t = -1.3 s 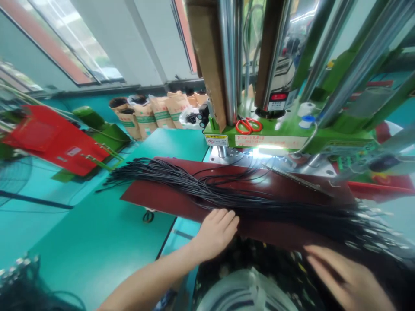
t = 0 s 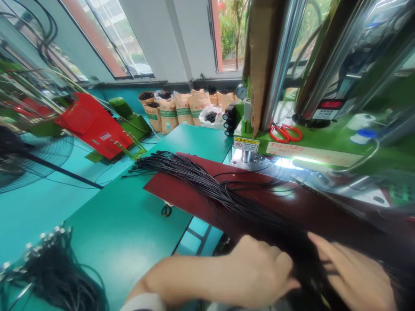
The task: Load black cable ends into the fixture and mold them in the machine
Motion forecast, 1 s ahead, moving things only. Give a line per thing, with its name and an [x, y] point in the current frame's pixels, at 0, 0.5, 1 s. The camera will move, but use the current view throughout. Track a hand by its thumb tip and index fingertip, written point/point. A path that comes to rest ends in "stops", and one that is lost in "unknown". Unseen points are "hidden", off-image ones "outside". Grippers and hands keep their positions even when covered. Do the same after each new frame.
long bundle of black cables: [253, 214] [263, 209] [273, 213]
left hand: [295, 280]/[280, 260] [299, 290]/[284, 275] [266, 212]/[263, 207]

